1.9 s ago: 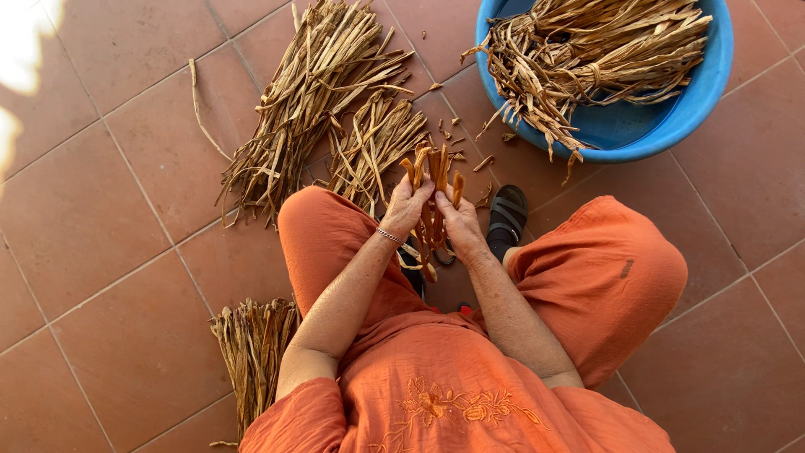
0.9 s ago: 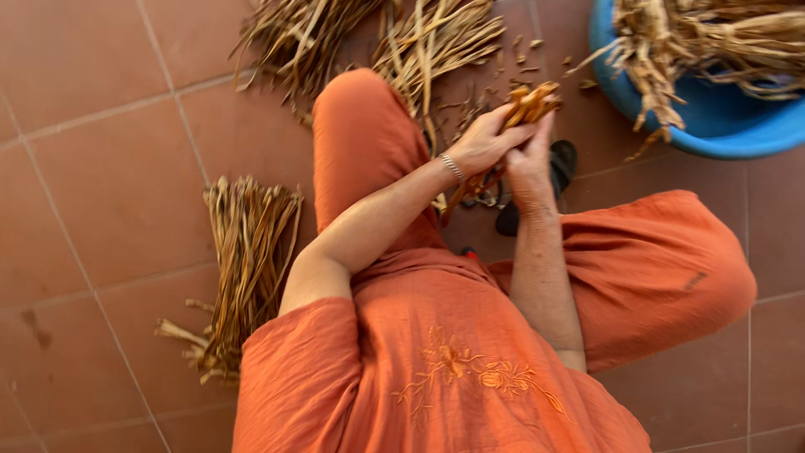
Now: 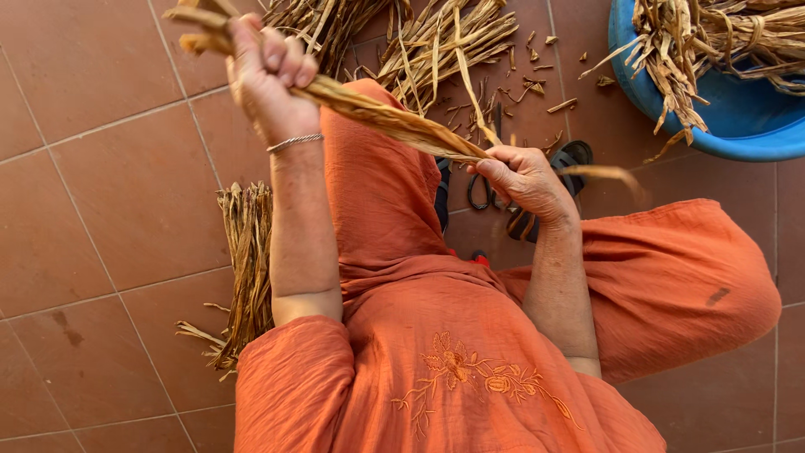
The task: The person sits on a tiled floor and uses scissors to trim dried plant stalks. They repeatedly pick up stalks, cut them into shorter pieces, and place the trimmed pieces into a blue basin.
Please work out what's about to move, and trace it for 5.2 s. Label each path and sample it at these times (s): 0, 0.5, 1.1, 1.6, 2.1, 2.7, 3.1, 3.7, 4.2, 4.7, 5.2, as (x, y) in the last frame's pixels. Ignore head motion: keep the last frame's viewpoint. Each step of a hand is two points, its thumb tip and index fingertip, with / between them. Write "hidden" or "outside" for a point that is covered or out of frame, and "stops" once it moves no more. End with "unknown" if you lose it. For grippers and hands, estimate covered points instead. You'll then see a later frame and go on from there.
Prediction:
black-handled metal scissors: (491, 166) (491, 166) (491, 166) (491, 166) (493, 157) (498, 144) (523, 161) (529, 170) (536, 170) (561, 150) (553, 128)
bunch of dried stalks: (371, 113) (345, 155) (388, 156) (404, 106) (394, 91) (405, 82) (401, 83) (423, 96) (416, 96) (423, 106) (403, 77)
left hand: (223, 30)/(253, 24) (183, 142)/(199, 137) (453, 162)/(451, 92) (425, 88)/(419, 110) (419, 82)/(426, 83) (427, 78)/(436, 64) (424, 61)/(433, 50) (452, 77)/(462, 73) (451, 74)/(461, 72) (470, 93)/(478, 90) (481, 63)/(474, 16)
right hand: (480, 162)/(471, 170) (496, 142)/(494, 138) (467, 143)/(473, 136) (553, 110)/(586, 82) (473, 177)/(492, 172) (481, 167)/(513, 151) (502, 165)/(497, 156) (515, 168)/(513, 137) (523, 169)/(505, 159) (557, 150)/(529, 129) (580, 111)/(539, 109)

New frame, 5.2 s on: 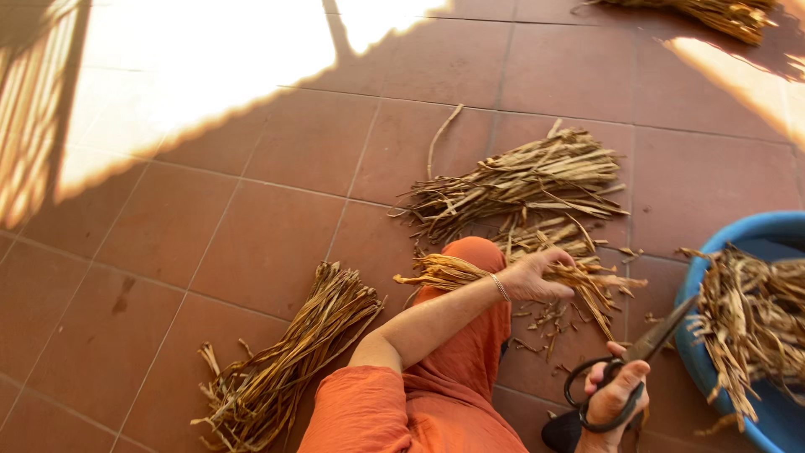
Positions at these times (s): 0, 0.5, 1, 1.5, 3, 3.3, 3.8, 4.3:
black-handled metal scissors: (625, 361) (611, 369) (596, 372) (586, 373) (573, 379) (558, 380) (579, 397) (607, 386)
bunch of dried stalks: (516, 273) (514, 268) (501, 289) (498, 290) (487, 280) (489, 284) (479, 276) (479, 277)
left hand: (577, 293)/(581, 263) (561, 253)/(570, 264) (553, 279)/(556, 298) (551, 289)/(549, 306) (535, 269)/(536, 283) (538, 278)/(538, 291) (523, 264)/(527, 279) (531, 277)/(530, 282)
right hand: (647, 363)/(610, 347) (613, 370)/(591, 349) (584, 381)/(564, 356) (583, 379)/(553, 354) (531, 373)/(568, 374) (530, 365)/(547, 371) (589, 408)/(542, 378) (614, 387)/(568, 370)

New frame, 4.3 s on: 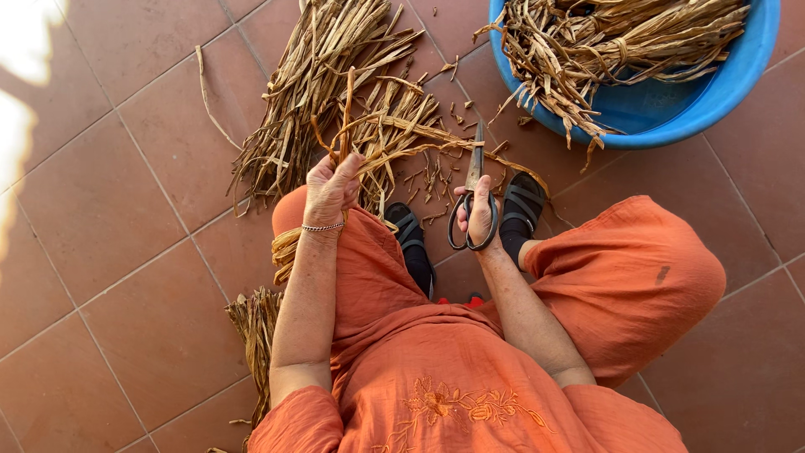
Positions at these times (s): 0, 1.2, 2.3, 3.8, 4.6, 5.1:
black-handled metal scissors: (473, 187) (457, 182) (458, 211) (456, 224) stops
bunch of dried stalks: (324, 191) (240, 368) (263, 348) hidden hidden hidden
bunch of broad dried stalks: hidden hidden hidden (454, 116) (467, 128) (449, 166)
left hand: (355, 155)/(360, 159) outside/(203, 442) (229, 372)/(239, 384) (354, 120)/(348, 125) (449, 192)/(445, 149) (395, 117)/(407, 103)
right hand: (490, 177)/(456, 194) (431, 167)/(436, 189) (441, 227)/(460, 212) (459, 105)/(455, 114) (462, 123)/(452, 117) (450, 185)/(442, 183)

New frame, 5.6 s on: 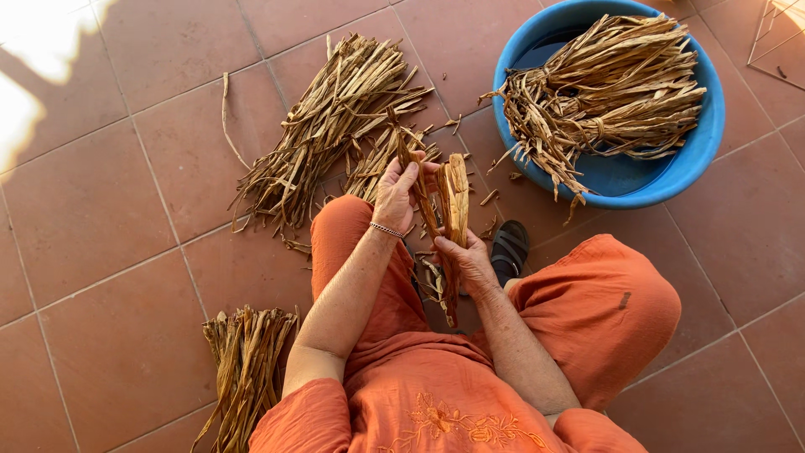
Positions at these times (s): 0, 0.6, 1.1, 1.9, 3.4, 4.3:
bunch of broad dried stalks: (447, 226) (453, 225) (483, 222) (512, 226) (543, 222) (487, 224)
left hand: (413, 163)/(421, 154) (440, 195)/(446, 185) (445, 210)/(451, 197) (345, 147)/(376, 149) (422, 315)/(422, 335) (438, 187)/(448, 189)
right hand: (441, 237)/(441, 228) (451, 227)/(442, 221) (477, 212)/(476, 211) (488, 214)/(496, 216) (567, 196)/(558, 185) (465, 223)/(461, 230)

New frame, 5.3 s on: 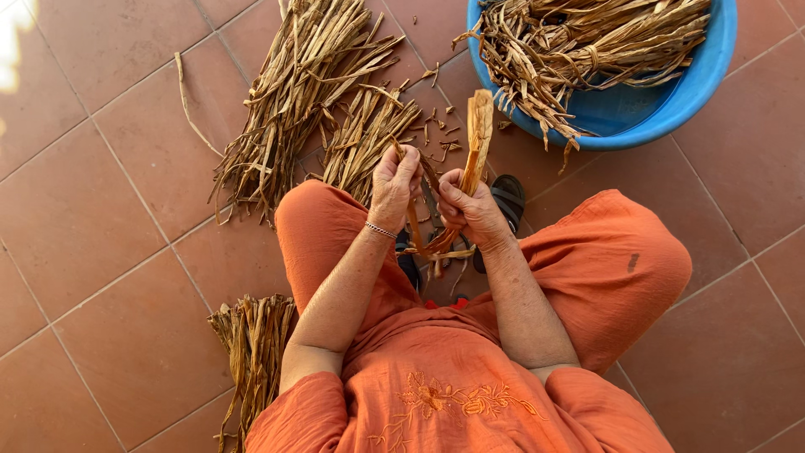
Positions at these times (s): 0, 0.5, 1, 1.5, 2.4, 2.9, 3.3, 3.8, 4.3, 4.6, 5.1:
black-handled metal scissors: (442, 231) (442, 231) (442, 231) (442, 231) (442, 231) (434, 204) (431, 204) (432, 205) (459, 205) (476, 195) (458, 198)
bunch of broad dried stalks: (463, 195) (452, 185) (447, 180) (425, 189) (392, 184) (321, 156) (297, 154) (299, 150) (321, 143) (369, 152) (410, 170)
left hand: (411, 151)/(415, 156) (422, 158)/(431, 162) (436, 163)/(445, 156) (407, 148)/(412, 141) (377, 146)/(386, 146) (298, 124)/(295, 112) (276, 120)/(270, 119) (272, 116)/(265, 113) (307, 106)/(297, 101) (364, 114)/(359, 112) (423, 141)/(420, 135)
right hand: (447, 180)/(442, 184) (463, 171)/(442, 176) (452, 174)/(442, 163) (438, 184)/(427, 179) (456, 168)/(433, 173) (438, 237)/(450, 216) (446, 226)/(451, 214) (439, 233)/(440, 215) (438, 202)/(446, 206) (465, 195)/(468, 190) (458, 211)/(455, 185)

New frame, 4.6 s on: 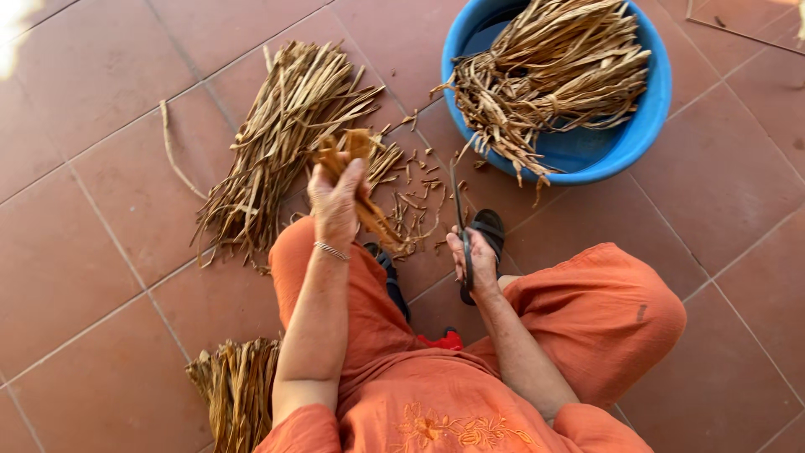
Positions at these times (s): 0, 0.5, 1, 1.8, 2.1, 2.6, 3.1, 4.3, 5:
black-handled metal scissors: (462, 233) (447, 236) (446, 240) (450, 236) (449, 240) (456, 247) (456, 247) (456, 247) (451, 233)
bunch of broad dried stalks: (360, 195) (399, 211) (404, 218) (335, 223) (308, 226) (349, 229) (268, 243) (330, 274) (323, 230)
left hand: (355, 161)/(350, 159) (410, 184)/(407, 178) (416, 188)/(413, 186) (327, 182)/(335, 188) (289, 198)/(285, 201) (319, 183)/(339, 211) (98, 221)/(144, 219) (396, 236)/(400, 221) (360, 193)/(371, 194)
right hand: (450, 233)/(453, 228) (446, 249)/(441, 223) (446, 245)/(436, 235) (440, 250)/(461, 229) (431, 253)/(442, 252) (352, 262)/(348, 232) (380, 260)/(372, 257) (423, 209)/(428, 202) (437, 262)/(451, 244)

